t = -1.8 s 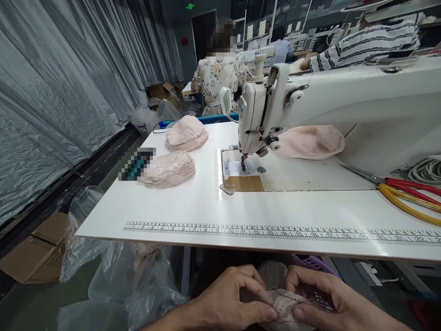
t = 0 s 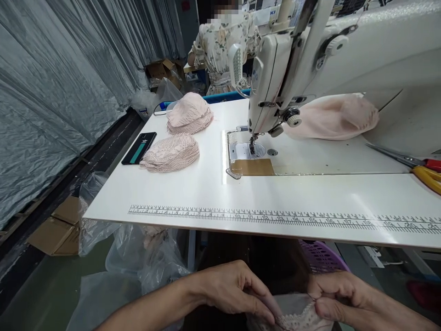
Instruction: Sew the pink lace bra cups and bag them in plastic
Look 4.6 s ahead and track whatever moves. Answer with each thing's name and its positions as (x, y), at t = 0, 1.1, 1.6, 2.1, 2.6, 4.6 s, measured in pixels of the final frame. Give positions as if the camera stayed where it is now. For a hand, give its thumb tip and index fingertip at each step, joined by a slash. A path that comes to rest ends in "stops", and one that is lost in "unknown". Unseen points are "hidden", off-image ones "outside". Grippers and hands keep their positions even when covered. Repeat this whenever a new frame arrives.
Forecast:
pink lace bra cup: (296, 314) (297, 314) (295, 313) (294, 314) (295, 314) (288, 320)
left hand: (289, 325)/(290, 322) outside/(292, 322) (289, 328)/(286, 318) outside/(287, 320) outside/(292, 320) outside
right hand: (306, 301)/(324, 323) (303, 322)/(309, 322) (300, 312)/(307, 322) (301, 321)/(313, 325) (297, 321)/(305, 330) unknown

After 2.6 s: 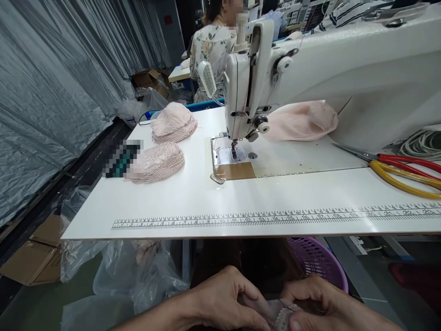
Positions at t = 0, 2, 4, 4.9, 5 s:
pink lace bra cup: (279, 315) (271, 322) (266, 313) (261, 311) (260, 317)
left hand: outside/(278, 321) outside (239, 323)/(252, 318) (231, 328)/(252, 330) (230, 329)/outside

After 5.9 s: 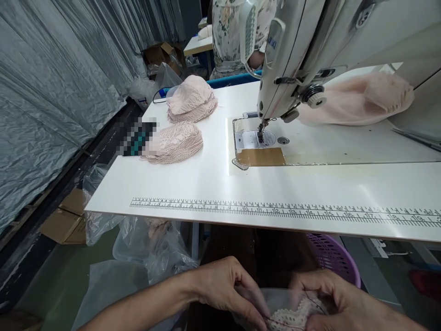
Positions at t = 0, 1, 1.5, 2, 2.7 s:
left hand: outside/(272, 317) outside/(281, 317) outside/(273, 314) (282, 330)/(266, 314) outside/(287, 314)

